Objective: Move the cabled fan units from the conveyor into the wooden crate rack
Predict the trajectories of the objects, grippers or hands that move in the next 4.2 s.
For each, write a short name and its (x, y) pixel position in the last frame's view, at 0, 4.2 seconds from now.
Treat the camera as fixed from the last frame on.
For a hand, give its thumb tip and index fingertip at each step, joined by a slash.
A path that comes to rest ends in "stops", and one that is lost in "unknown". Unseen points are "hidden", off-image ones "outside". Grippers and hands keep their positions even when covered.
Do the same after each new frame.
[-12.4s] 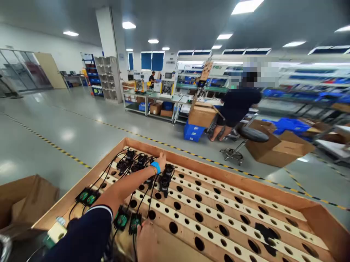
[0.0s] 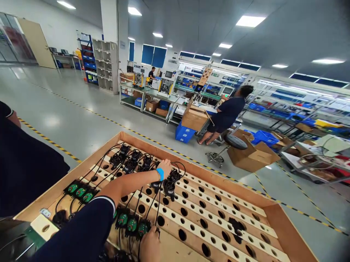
second bunch of cabled fan units: (148, 215) (144, 223)
left hand: (170, 170)/(171, 166) (149, 250)/(159, 226)
right hand: (152, 234)/(150, 230) outside

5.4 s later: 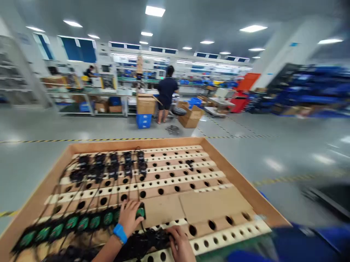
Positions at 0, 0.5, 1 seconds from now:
right hand: (171, 238)/(162, 230) outside unknown

